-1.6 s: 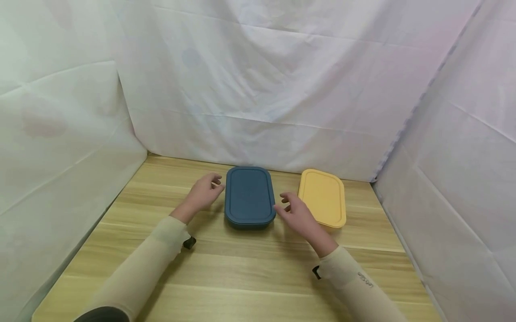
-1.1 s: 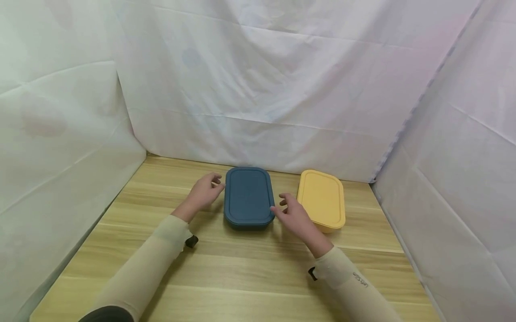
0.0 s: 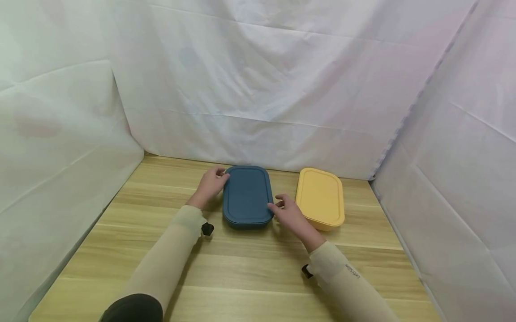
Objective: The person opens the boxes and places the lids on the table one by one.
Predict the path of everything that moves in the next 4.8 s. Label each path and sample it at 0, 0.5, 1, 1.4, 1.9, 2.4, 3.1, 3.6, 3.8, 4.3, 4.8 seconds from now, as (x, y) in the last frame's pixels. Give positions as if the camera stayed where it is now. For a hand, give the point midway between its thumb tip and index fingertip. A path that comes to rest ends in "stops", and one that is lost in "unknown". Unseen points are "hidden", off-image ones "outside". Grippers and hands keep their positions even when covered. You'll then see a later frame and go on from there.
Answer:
dark blue lid: (248, 194) (248, 194) (248, 194) (248, 194) (248, 194) (247, 193) (242, 189) (238, 187) (236, 187) (230, 186) (226, 183)
dark blue box: (248, 201) (248, 201) (248, 202) (248, 201) (248, 201) (247, 200) (242, 197) (238, 194) (236, 194) (230, 193) (226, 190)
left hand: (226, 171) (229, 172) (229, 172) (229, 172) (230, 173) (228, 171) (223, 168) (219, 165) (217, 165) (214, 165) (207, 164)
right hand: (272, 201) (270, 204) (269, 205) (269, 204) (269, 203) (268, 202) (265, 199) (261, 197) (258, 197) (254, 196) (248, 193)

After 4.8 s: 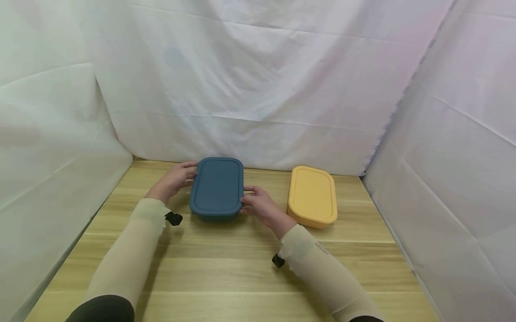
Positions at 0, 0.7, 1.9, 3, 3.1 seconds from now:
dark blue lid: (218, 185) (212, 182) (206, 180) stops
dark blue box: (218, 192) (213, 190) (207, 187) stops
left hand: (198, 166) (192, 164) (185, 163) stops
right hand: (241, 194) (235, 193) (227, 189) stops

